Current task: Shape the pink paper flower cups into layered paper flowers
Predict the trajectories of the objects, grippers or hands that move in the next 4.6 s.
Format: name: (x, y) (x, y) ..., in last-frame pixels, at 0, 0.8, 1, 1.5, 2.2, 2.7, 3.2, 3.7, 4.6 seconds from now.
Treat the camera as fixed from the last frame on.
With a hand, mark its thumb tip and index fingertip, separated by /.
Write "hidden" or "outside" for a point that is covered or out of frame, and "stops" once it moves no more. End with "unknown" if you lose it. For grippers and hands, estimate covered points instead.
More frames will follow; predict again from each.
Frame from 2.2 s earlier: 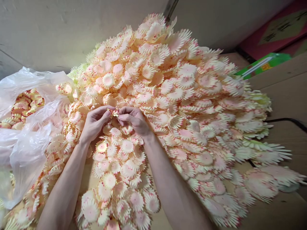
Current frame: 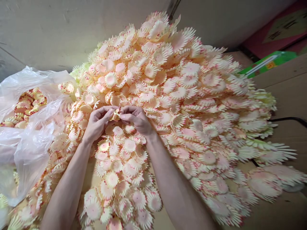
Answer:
left hand: (114, 111)/(115, 115) (110, 111)/(110, 114) (106, 108)/(106, 110) (115, 112)/(112, 114) (117, 113)/(112, 115) (111, 107)/(102, 108) (118, 113)/(106, 108) (109, 107)/(101, 104) (118, 116)/(118, 107)
right hand: (121, 116)/(122, 117) (120, 117)/(122, 118) (126, 119)/(126, 119) (118, 113)/(126, 120) (116, 111)/(120, 115) (117, 111)/(124, 109) (111, 119)/(119, 112) (117, 116)/(129, 122) (118, 113)/(118, 114)

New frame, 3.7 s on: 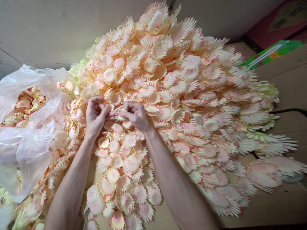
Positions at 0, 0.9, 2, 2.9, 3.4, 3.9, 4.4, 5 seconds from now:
small stack of pink paper flower cups: (109, 111) (118, 108) (118, 109) (118, 109) (117, 108) stops
left hand: (108, 104)/(101, 101) (117, 113)/(117, 103) (117, 112)/(119, 104) (117, 112)/(118, 104) (115, 109)/(118, 104) (116, 110)/(118, 104) (115, 109)/(117, 102) (109, 104)/(108, 104)
right hand: (117, 113)/(128, 118) (118, 110)/(118, 111) (120, 110)/(120, 111) (118, 112)/(118, 113) (118, 110)/(118, 113) (117, 112)/(117, 114) (118, 111)/(118, 113) (121, 112)/(122, 113)

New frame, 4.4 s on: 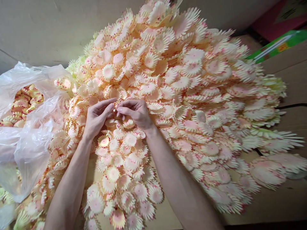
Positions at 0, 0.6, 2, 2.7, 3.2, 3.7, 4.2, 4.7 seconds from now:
small stack of pink paper flower cups: (116, 106) (114, 106) (110, 105) (114, 105) stops
left hand: (114, 107)/(116, 100) (108, 102)/(107, 102) (113, 105)/(108, 98) (112, 106)/(113, 102) (113, 107)/(115, 103) (114, 107)/(114, 104) stops

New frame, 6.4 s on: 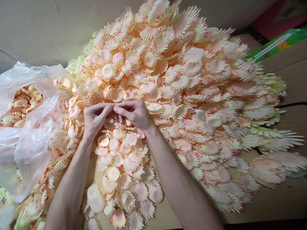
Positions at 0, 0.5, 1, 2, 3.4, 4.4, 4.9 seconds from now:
left hand: (113, 106)/(113, 107) (113, 105)/(110, 103) (113, 108)/(113, 104) (116, 108)/(116, 106) (113, 106)/(114, 102) (116, 109)/(115, 105) (110, 104)/(106, 100)
right hand: (114, 109)/(112, 112) (115, 108)/(115, 111) (117, 109)/(118, 112) (113, 108)/(118, 111) (118, 107)/(115, 108) (116, 108)/(117, 110) (118, 109)/(119, 111)

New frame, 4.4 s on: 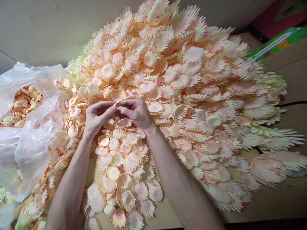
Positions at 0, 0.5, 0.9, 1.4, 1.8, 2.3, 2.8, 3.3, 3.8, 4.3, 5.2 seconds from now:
small stack of pink paper flower cups: (118, 105) (114, 105) (115, 104) (114, 106) (108, 107) (115, 104) (113, 105) (114, 105) (115, 105) (114, 106) (113, 109)
single pink paper flower cup: hidden hidden hidden (122, 114) (125, 117) (129, 122) stops
left hand: (116, 108)/(115, 104) (110, 103)/(106, 100) (114, 106)/(111, 101) (111, 103)/(110, 101) (110, 102)/(105, 96) (113, 108)/(110, 102) (111, 105)/(110, 101) (112, 106)/(110, 102) (112, 106)/(110, 102) (113, 107)/(111, 103) (108, 105)/(109, 107)
right hand: (116, 108)/(116, 110) (118, 109)/(119, 110) (112, 109)/(117, 112) (122, 116)/(131, 120) (118, 110)/(127, 112) (117, 106)/(115, 108) (114, 110)/(114, 112) (115, 109)/(114, 112) (114, 111)/(116, 112) stops

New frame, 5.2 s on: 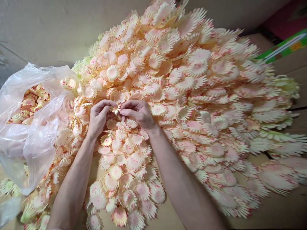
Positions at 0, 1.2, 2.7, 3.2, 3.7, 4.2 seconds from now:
left hand: (112, 105)/(113, 107) (116, 105)/(117, 106) (111, 102)/(113, 104) (115, 104)/(115, 106) (109, 99)/(108, 104) (111, 101)/(110, 104)

